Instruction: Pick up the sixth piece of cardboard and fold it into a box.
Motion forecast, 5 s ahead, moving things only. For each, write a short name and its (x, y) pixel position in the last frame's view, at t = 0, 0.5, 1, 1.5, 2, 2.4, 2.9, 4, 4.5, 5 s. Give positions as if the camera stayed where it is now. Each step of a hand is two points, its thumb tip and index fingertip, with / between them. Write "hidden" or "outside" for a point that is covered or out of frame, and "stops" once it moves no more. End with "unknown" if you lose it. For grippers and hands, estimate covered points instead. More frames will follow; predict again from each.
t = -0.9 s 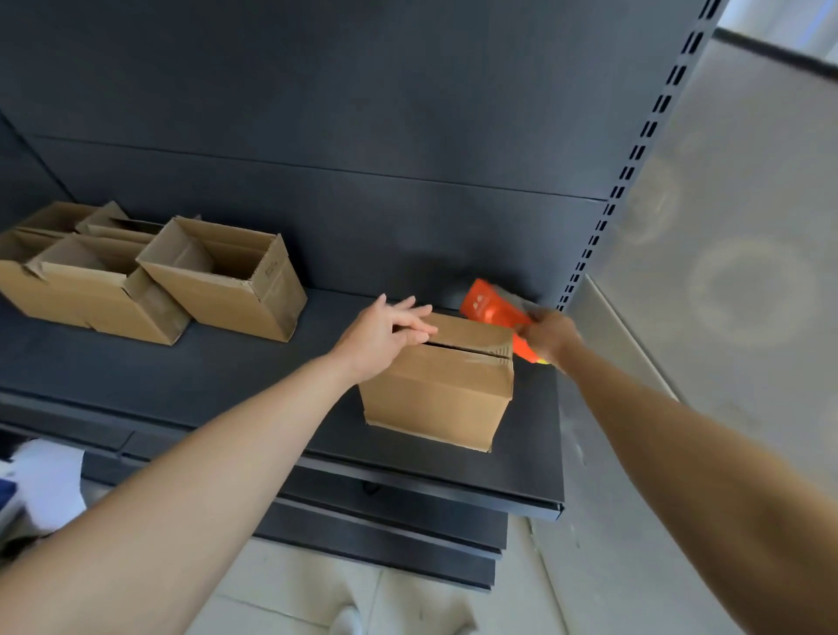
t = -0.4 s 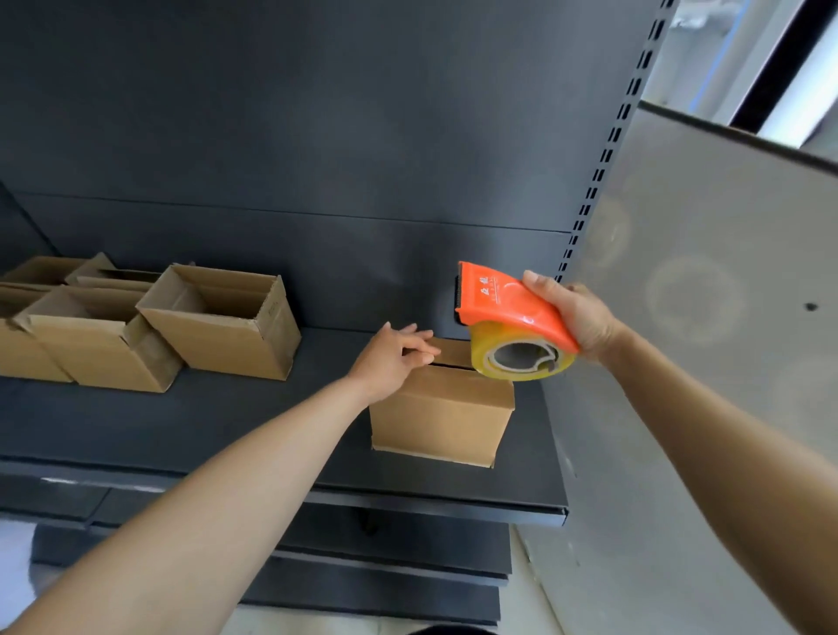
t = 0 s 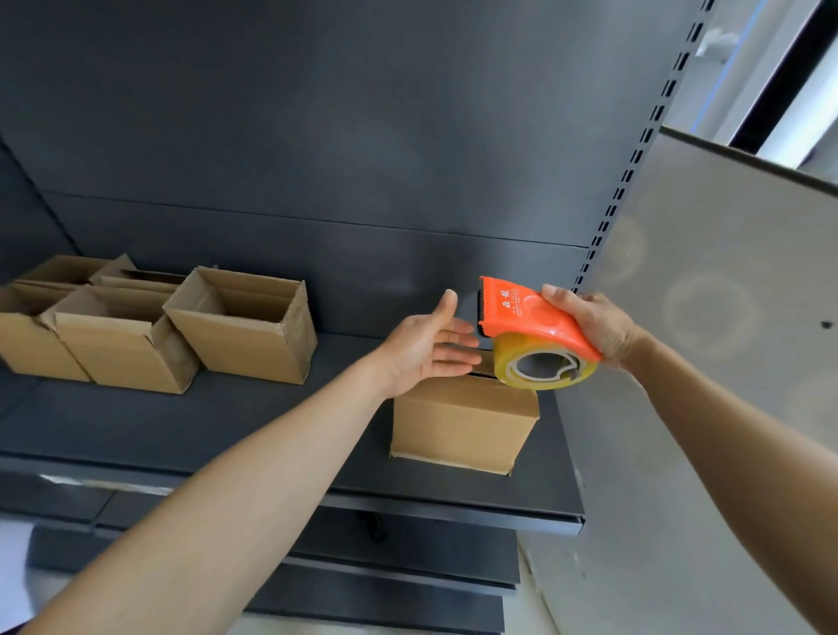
small brown cardboard box: (463, 414) (463, 414) (463, 414) (463, 414) (463, 414) (463, 414) (463, 414) (451, 409) (452, 400) (449, 402)
orange tape dispenser with tape roll: (537, 335) (525, 338) (520, 347) (498, 347) (461, 346) (454, 345) (453, 347) (463, 343) (613, 359) (673, 397)
left hand: (456, 297)/(474, 332) (456, 311)/(464, 338) (433, 330)/(421, 347) (393, 318)/(373, 340) (373, 339)/(362, 355) (374, 344)/(373, 359) (387, 353)/(381, 376) (422, 382)/(410, 323) (422, 382)/(414, 320) (421, 382)/(417, 321)
right hand: (530, 296)/(535, 323) (519, 290)/(527, 324) (504, 305)/(525, 333) (470, 308)/(511, 330) (428, 310)/(476, 318) (421, 310)/(467, 317) (420, 310)/(463, 318) (425, 308)/(468, 321) (573, 338)/(605, 346) (635, 381)/(672, 392)

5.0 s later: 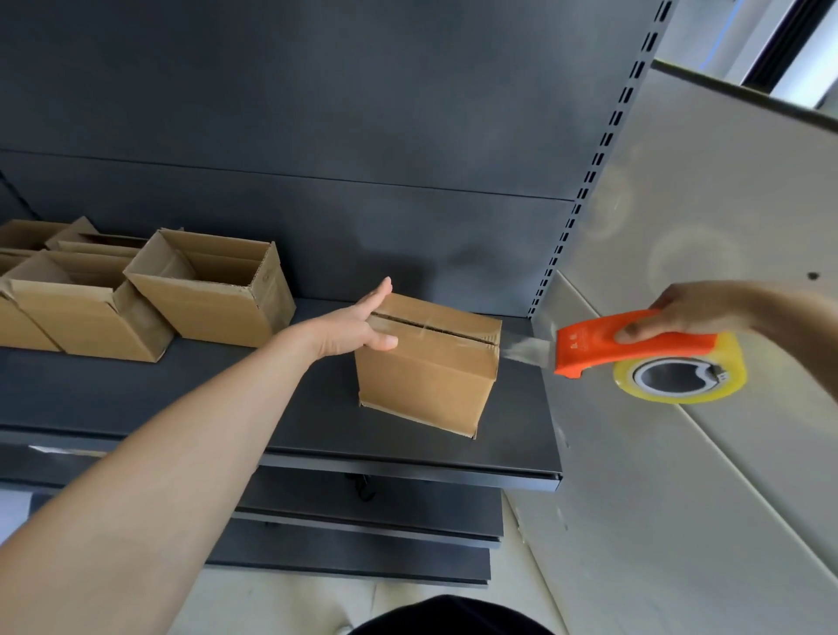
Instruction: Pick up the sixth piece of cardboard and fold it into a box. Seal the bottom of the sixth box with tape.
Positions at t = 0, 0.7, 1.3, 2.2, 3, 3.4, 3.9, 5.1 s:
small brown cardboard box: (428, 364) (427, 364) (433, 366) (432, 364) (445, 363) (439, 353) (412, 322) (365, 326)
orange tape dispenser with tape roll: (651, 354) (568, 375) (527, 339) (495, 331) stops
left hand: (396, 344)/(392, 282) (398, 345)/(391, 281) (402, 344)/(397, 280) (405, 343)/(376, 282) (404, 302)/(397, 321) (375, 271)/(371, 307) (332, 333)/(344, 321) (285, 290)/(260, 305)
right hand: (613, 338)/(651, 349) (521, 363)/(566, 361) (517, 328)/(535, 337) (477, 306)/(492, 331) (477, 333)/(487, 328) (489, 292)/(487, 339) (472, 301)/(468, 349) (438, 265)/(420, 313)

